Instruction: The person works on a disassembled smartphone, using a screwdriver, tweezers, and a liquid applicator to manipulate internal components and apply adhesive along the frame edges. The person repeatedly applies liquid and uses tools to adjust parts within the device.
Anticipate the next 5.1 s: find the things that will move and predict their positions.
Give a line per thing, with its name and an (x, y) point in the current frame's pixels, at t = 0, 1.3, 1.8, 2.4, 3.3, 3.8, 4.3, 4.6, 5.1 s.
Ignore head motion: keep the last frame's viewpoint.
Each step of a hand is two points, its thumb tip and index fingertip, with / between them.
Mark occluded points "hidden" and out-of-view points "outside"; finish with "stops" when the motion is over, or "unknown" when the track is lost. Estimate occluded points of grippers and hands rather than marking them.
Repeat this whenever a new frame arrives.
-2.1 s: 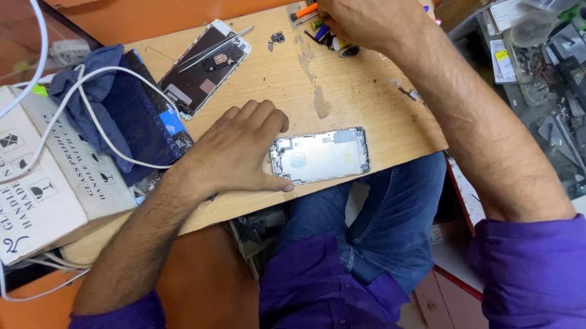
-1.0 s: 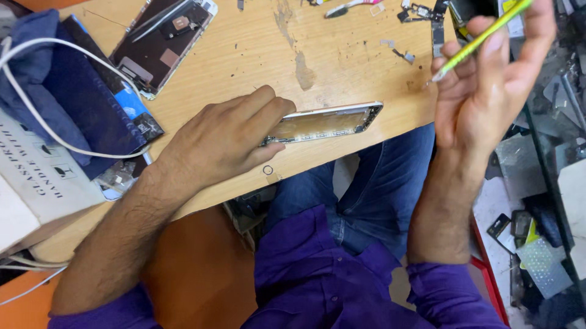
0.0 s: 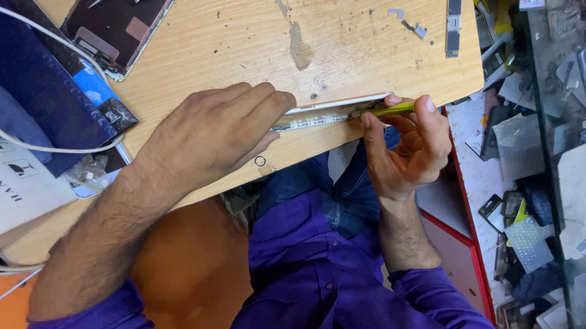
silver phone back housing: (324, 112) (322, 114) (321, 112) (322, 111) (325, 113) (322, 107) (317, 97) (312, 93) (306, 98)
yellow-green precision screwdriver: (388, 110) (374, 106) (368, 105) (364, 106) (363, 112) (371, 112) (482, 74) (466, 69) (472, 57)
left hand: (273, 139)/(285, 104) (270, 138)/(282, 105) (269, 136)/(277, 104) (265, 130)/(275, 105) (260, 119)/(270, 106) (260, 120)/(267, 106) (270, 122)/(258, 100) (265, 116)/(251, 94) (257, 116)/(241, 93)
right hand: (369, 115)/(428, 104) (366, 108)/(414, 98) (375, 101)/(402, 88) (372, 110)/(395, 94) (364, 121)/(394, 111) (369, 118)/(414, 116) (465, 80)/(543, 57) (411, 86)/(470, 46) (417, 83)/(482, 33)

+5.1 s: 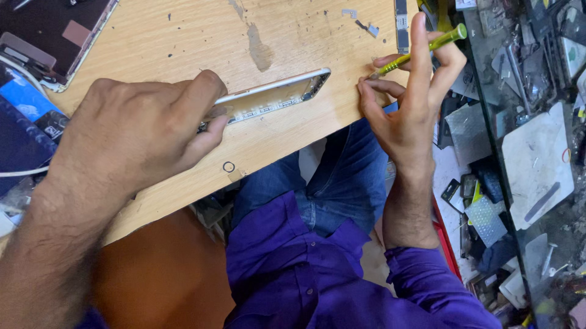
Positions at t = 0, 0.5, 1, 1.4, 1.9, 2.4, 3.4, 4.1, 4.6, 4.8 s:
yellow-green precision screwdriver: (414, 55) (372, 99) (310, 92) (312, 91) (289, 99) (301, 101) (288, 104) (297, 99) stops
left hand: (215, 121)/(194, 98) (213, 119)/(198, 100) (202, 112)/(199, 98) (206, 118)/(199, 97) (206, 118)/(200, 94) (207, 115)/(203, 92) (203, 118)/(194, 100) (223, 116)/(200, 102) (225, 116)/(207, 96) (226, 117)/(205, 96)
right hand: (369, 81)/(420, 32) (345, 103)/(432, 88) (292, 101)/(345, 80) (293, 102)/(348, 77) (289, 99)/(321, 88) (312, 101)/(347, 91) (296, 103)/(320, 91) (299, 100)/(316, 82) (287, 95)/(319, 85) (282, 101)/(310, 85)

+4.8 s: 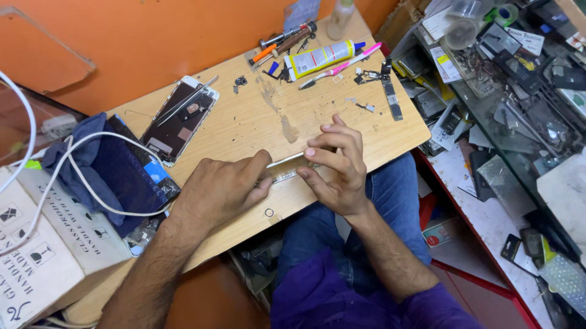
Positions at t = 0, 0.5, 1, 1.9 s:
right hand: (301, 166)/(314, 152) (305, 162)/(313, 147) (305, 160)/(315, 149) (311, 171)/(329, 162)

